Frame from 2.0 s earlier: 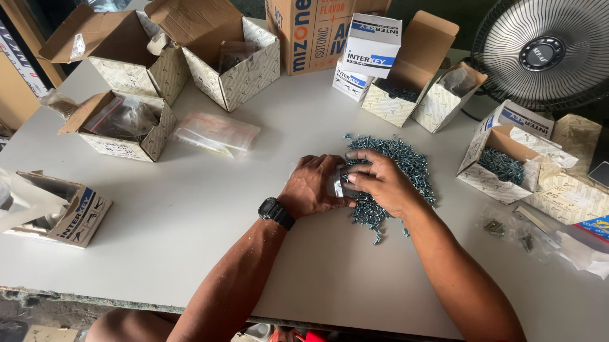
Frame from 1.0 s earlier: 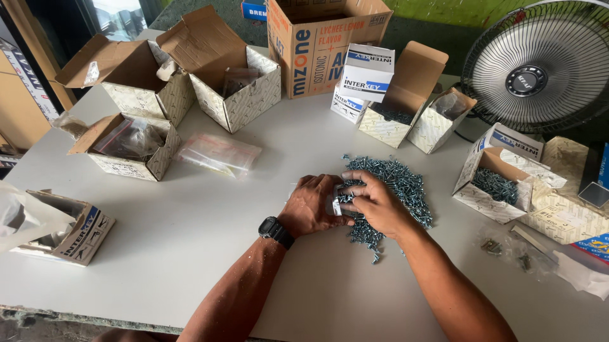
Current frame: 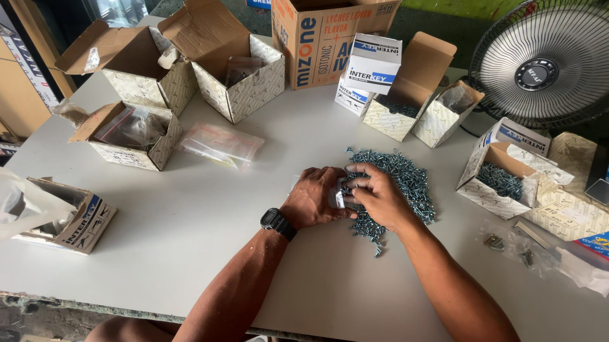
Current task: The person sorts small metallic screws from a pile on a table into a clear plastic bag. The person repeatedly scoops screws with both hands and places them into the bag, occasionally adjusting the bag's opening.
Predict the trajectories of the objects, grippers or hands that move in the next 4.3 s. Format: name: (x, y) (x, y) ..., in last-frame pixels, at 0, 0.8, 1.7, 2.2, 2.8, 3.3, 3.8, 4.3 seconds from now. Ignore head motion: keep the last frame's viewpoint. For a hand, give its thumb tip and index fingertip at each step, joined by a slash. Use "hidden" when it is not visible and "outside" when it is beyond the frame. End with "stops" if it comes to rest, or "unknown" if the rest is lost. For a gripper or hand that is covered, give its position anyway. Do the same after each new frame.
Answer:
small clear plastic zip bag: (339, 195) (338, 195) (337, 194) (335, 192) (303, 157) (326, 173) (334, 177) (340, 186)
left hand: (356, 217)/(346, 175) (356, 216)/(346, 176) (356, 216)/(345, 175) (351, 211)/(341, 176) (324, 164)/(313, 146) (348, 191)/(336, 158) (348, 189)/(343, 162) (353, 199)/(347, 168)
right hand: (355, 193)/(345, 169) (346, 191)/(347, 169) (350, 193)/(345, 165) (350, 192)/(341, 164) (335, 212)/(335, 184) (347, 198)/(343, 200) (359, 188)/(356, 182) (353, 177)/(351, 166)

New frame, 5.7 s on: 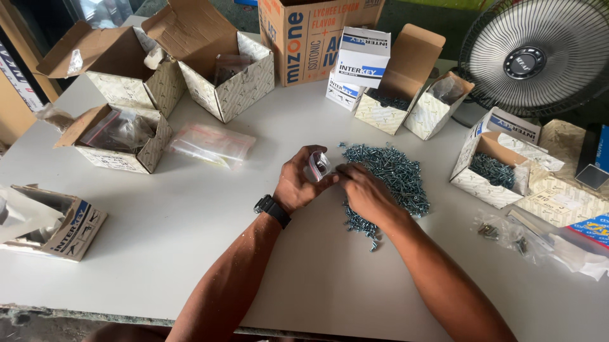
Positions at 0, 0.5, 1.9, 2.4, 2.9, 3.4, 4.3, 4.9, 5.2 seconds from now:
small clear plastic zip bag: (317, 167) (327, 177) (330, 183) (330, 183) (320, 170) (314, 165) (327, 183) stops
handful of small metal screws: hidden hidden hidden hidden hidden hidden (353, 176) (339, 178) (338, 178)
left hand: (338, 178)/(323, 151) (341, 191)/(333, 162) (344, 194)/(338, 167) (344, 194)/(339, 166) (342, 185)/(329, 154) (336, 176)/(322, 152) (340, 195)/(335, 165) (344, 194)/(338, 167) (345, 195)/(337, 166)
right hand: (347, 183)/(336, 179) (349, 185)/(346, 181) (355, 183)/(341, 166) (349, 181)/(338, 168) (357, 187)/(353, 174) (357, 191)/(355, 187) (357, 175)/(355, 166) (342, 174)/(337, 166) (341, 176)/(337, 167)

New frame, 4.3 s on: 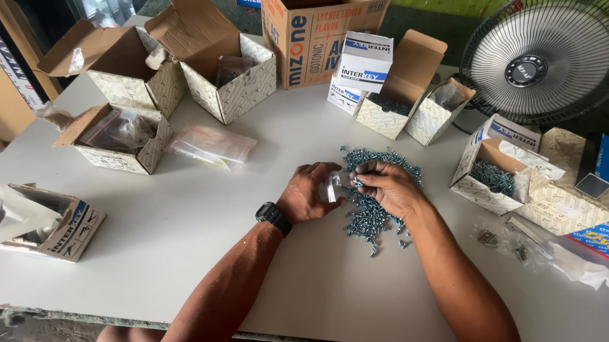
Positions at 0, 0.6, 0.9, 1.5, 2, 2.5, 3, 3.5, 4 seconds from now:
small clear plastic zip bag: (330, 187) (334, 188) (333, 188) (331, 186) (322, 173) (326, 178) (330, 182) stops
handful of small metal screws: (357, 181) (343, 182) (341, 182) (337, 182) hidden hidden hidden hidden hidden
left hand: (343, 200)/(339, 169) (348, 199)/(342, 171) (348, 199)/(341, 170) (345, 200)/(338, 172) (338, 185)/(329, 158) (337, 190)/(331, 169) (337, 195)/(334, 169) (338, 196)/(337, 169) (344, 201)/(338, 172)
right hand: (360, 180)/(358, 170) (345, 178)/(341, 170) (344, 180)/(341, 171) (340, 182)/(340, 170) (345, 206)/(341, 198) (341, 204)/(342, 202) (348, 200)/(345, 198) (347, 194)/(344, 190) (340, 183)/(339, 175)

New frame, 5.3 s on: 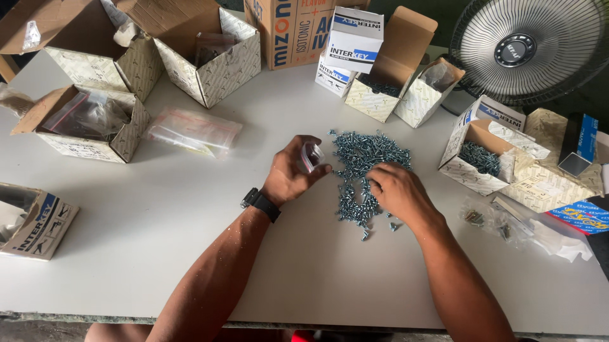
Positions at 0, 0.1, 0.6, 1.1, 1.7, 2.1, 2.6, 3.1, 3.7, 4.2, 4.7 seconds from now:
small clear plastic zip bag: (310, 157) (310, 157) (313, 160) (316, 163) (319, 168) (322, 172) stops
handful of small metal screws: hidden hidden hidden hidden hidden (354, 198) (353, 169) (348, 167) (342, 168) (341, 169) (335, 171)
left hand: (330, 169)/(319, 144) (329, 168)/(318, 145) (331, 172)/(321, 147) (335, 180)/(324, 149) (335, 185)/(328, 149) (334, 187)/(332, 154) stops
right hand: (372, 184)/(369, 178) (372, 179)/(368, 172) (353, 191)/(345, 188) (344, 201)/(342, 201) (346, 211)/(344, 212) (349, 197)/(346, 196) (356, 165)/(357, 157) (352, 161)/(346, 152) (349, 173)/(339, 149) (352, 178)/(338, 148) (342, 175)/(336, 145)

